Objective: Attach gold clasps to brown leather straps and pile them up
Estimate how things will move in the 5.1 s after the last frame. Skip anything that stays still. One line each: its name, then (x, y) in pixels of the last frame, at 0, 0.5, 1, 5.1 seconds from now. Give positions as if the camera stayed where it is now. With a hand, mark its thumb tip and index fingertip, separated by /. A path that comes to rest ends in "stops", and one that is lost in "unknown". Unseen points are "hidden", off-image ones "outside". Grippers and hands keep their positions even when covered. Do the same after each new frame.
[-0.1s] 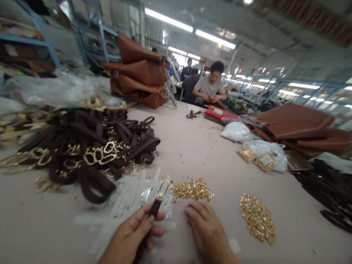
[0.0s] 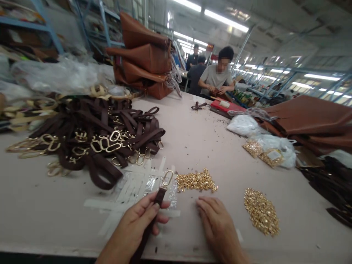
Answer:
brown leather strap with gold clasp: (153, 213) (152, 214) (157, 215) (190, 212)
left hand: (163, 202)/(164, 196) (160, 202)/(163, 195) (166, 205)/(170, 197) (200, 212)/(191, 200)
right hand: (204, 209)/(195, 201) (185, 206)/(181, 194) (187, 205)/(184, 203) (238, 185)/(232, 184)

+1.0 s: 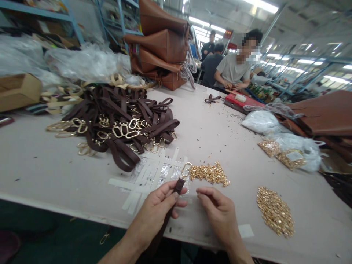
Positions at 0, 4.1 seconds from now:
brown leather strap with gold clasp: (172, 200) (203, 201)
left hand: (180, 191)/(184, 185) (214, 203)/(204, 190)
right hand: (200, 195)/(197, 193) (251, 182)/(244, 181)

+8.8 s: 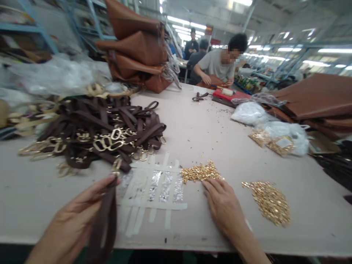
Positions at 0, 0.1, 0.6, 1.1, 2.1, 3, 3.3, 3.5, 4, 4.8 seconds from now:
brown leather strap with gold clasp: (106, 214) (118, 217) (141, 217) (160, 216) (194, 213) (195, 206) (196, 211) (197, 214) (194, 215) (196, 212)
left hand: (118, 200)/(117, 183) (119, 200)/(120, 185) (147, 213)/(147, 196) unknown
right hand: (211, 192)/(206, 183) (211, 192)/(206, 184) (211, 187)/(207, 188) (211, 196)/(210, 201) (203, 212)/(208, 212) (248, 185)/(243, 184) (249, 184)/(243, 181) (246, 187)/(241, 183) (225, 201)/(225, 201) (206, 208)/(207, 207)

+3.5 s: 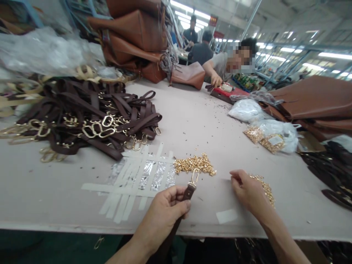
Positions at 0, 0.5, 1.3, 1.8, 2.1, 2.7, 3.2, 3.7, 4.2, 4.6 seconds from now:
brown leather strap with gold clasp: (183, 203) (181, 204) (183, 202) (248, 253) outside hidden hidden hidden hidden hidden
brown leather strap with gold clasp: (144, 123) (144, 123) (144, 123) (144, 123) (144, 123) (143, 128) (140, 200) (154, 208) (171, 209) (182, 205)
left hand: (192, 204)/(194, 194) (191, 201)/(190, 196) (186, 204)/(193, 203) (163, 167)/(164, 157) (142, 130)/(134, 124) (135, 136)/(136, 131) (149, 177)/(143, 159) (166, 199)/(164, 189) (180, 211)/(178, 203) (190, 209)/(191, 199)
right hand: (233, 179)/(229, 176) (212, 192)/(212, 191) (193, 198)/(194, 197) unknown

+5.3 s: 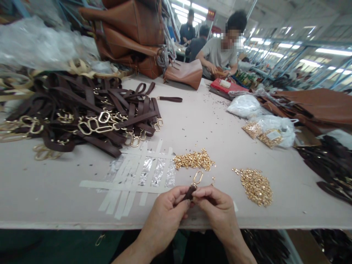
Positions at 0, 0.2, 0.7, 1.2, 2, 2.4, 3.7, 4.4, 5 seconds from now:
brown leather strap with gold clasp: (186, 197) (184, 198) (184, 197) (183, 195) (184, 204) (186, 205) hidden hidden hidden
brown leather strap with gold clasp: (135, 120) (135, 120) (135, 120) (135, 120) (135, 120) (135, 120) (136, 119) (145, 191) (170, 196)
right hand: (197, 197)/(196, 199) (196, 197)/(197, 195) (223, 180)/(221, 177) (236, 169)/(230, 167) (210, 191)/(210, 191) (195, 195)/(195, 194) (264, 230)/(261, 218) (220, 188)/(218, 183) (191, 203)/(189, 202)

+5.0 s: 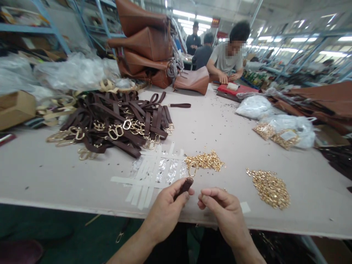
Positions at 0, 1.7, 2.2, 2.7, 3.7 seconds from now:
brown leather strap with gold clasp: (183, 190) (199, 198) hidden hidden (193, 184)
right hand: (202, 196)/(200, 196) (211, 198)/(215, 197) (253, 168)/(248, 165) (250, 165)/(244, 163) (201, 185)/(199, 185)

